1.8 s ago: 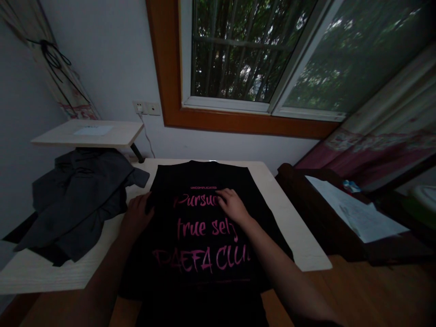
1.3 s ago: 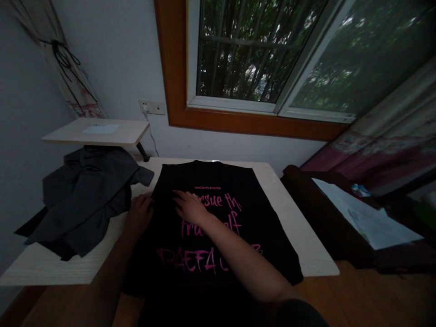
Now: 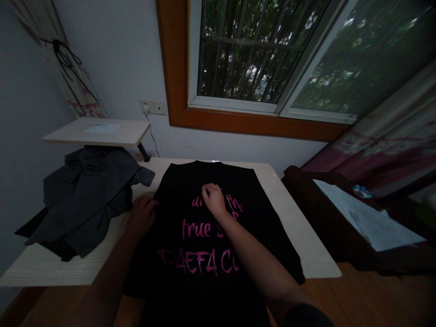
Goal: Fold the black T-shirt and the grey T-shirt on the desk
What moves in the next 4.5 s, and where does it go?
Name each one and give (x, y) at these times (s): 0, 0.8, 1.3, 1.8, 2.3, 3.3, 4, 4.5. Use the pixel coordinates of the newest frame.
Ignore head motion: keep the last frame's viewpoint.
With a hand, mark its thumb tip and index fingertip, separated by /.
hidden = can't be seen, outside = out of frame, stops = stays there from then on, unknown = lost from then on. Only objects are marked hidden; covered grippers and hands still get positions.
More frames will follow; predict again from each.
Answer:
left hand: (151, 210)/(158, 207) (157, 213)/(163, 208) (171, 198)/(173, 188) (175, 177)/(174, 169) (184, 181)/(183, 172) unknown
right hand: (204, 188)/(201, 191) (177, 227)/(174, 215) (181, 229)/(174, 218) (181, 228)/(175, 218) (183, 226)/(177, 217) (238, 183)/(241, 175) (238, 179)/(243, 172) (239, 178)/(243, 171)

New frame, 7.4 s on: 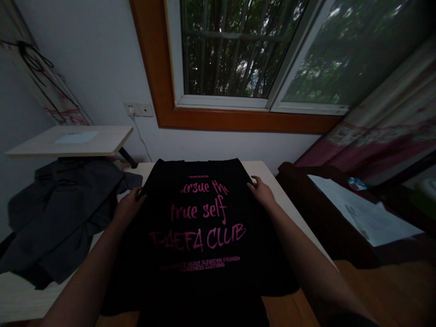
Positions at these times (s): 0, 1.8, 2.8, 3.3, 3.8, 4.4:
black T-shirt with pink lettering: (198, 221) (198, 230) stops
left hand: (146, 195)/(142, 189) (138, 227)/(138, 212) (158, 220)/(155, 206) stops
right hand: (248, 184)/(252, 178) (265, 209)/(263, 197) (240, 208)/(243, 196) (243, 208)/(247, 197) stops

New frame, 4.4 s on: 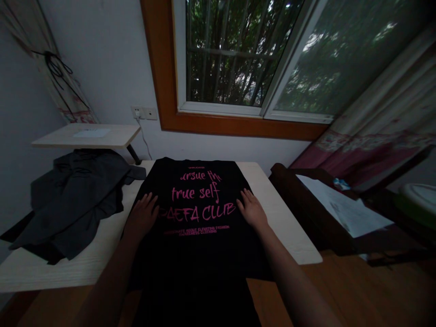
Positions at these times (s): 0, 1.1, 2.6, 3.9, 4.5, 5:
left hand: (158, 208)/(157, 197) (150, 206)/(148, 196) (150, 183)/(150, 175) (153, 208)/(153, 198) (149, 209)/(151, 199) (149, 209)/(151, 199)
right hand: (238, 201)/(242, 192) (243, 199)/(244, 191) (239, 177)/(240, 172) (241, 200)/(242, 192) (243, 200)/(243, 193) (246, 199)/(245, 194)

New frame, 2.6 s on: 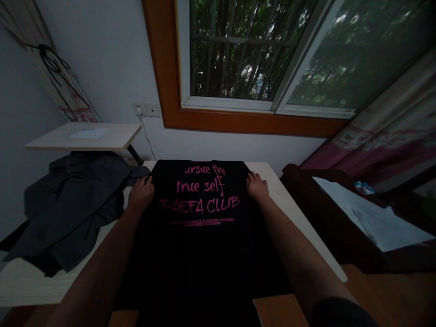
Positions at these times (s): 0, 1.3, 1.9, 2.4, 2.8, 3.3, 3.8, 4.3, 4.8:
black T-shirt with pink lettering: (200, 222) (202, 224) (201, 225) (201, 224) (202, 225) (201, 226) (201, 227) stops
left hand: (152, 187)/(153, 177) (155, 214)/(156, 203) (151, 216)/(153, 204) (151, 215)/(153, 205) (144, 214)/(147, 205) (138, 217)/(135, 212) (135, 225)/(136, 214) (129, 239)/(137, 223) (122, 258)/(129, 241)
right hand: (249, 180)/(249, 174) (251, 206)/(251, 197) (253, 206)/(253, 198) (256, 206)/(255, 199) (263, 207)/(263, 201) (267, 209)/(268, 205) (267, 217)/(265, 207) (274, 227)/(267, 213) (284, 245)/(275, 226)

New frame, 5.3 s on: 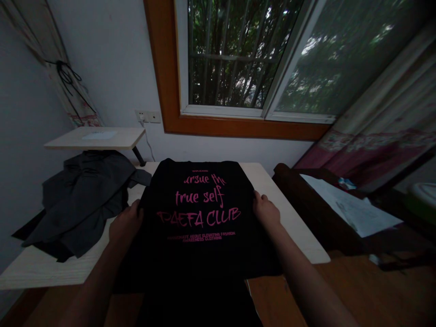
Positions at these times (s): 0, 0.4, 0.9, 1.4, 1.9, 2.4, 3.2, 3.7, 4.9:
left hand: (142, 210)/(139, 203) (139, 215)/(143, 205) (130, 240)/(140, 222) (139, 222)/(143, 207) (145, 209)/(146, 200) (139, 222)/(143, 208) (152, 195)/(153, 189) (153, 191)/(155, 184) (175, 208)/(178, 197)
right hand: (255, 203)/(257, 192) (261, 205)/(261, 195) (269, 218)/(269, 211) (264, 206)/(265, 198) (258, 200)/(262, 195) (263, 208)/(266, 204) (251, 190)/(254, 189) (251, 184)/(252, 183) (229, 195)/(229, 186)

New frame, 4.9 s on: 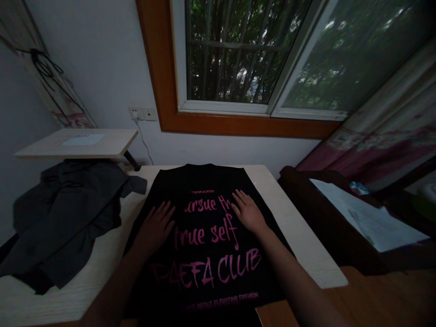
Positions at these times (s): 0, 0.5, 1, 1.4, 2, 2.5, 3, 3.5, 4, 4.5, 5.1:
black T-shirt with pink lettering: (205, 236) (205, 237) (205, 237) (205, 237) (205, 237) (204, 237) (203, 238) (196, 242) (195, 242) (195, 242) (191, 242)
left hand: (173, 222)/(176, 208) (171, 229)/(175, 214) (165, 239)/(173, 225) (171, 217)/(173, 205) (171, 222)/(175, 207) (148, 219)/(152, 211) (165, 213)/(169, 210) (207, 202)/(201, 186) (198, 198)/(199, 184) (201, 195)/(198, 186) (173, 169)/(169, 162)
right hand: (232, 205)/(232, 194) (234, 206)/(233, 196) (233, 206)/(233, 196) (234, 206)/(233, 196) (245, 201)/(242, 197) (258, 203)/(261, 207) (246, 201)/(239, 191) (214, 235)/(205, 213) (218, 240)/(214, 227) (219, 240)/(217, 236) (190, 222)/(190, 214)

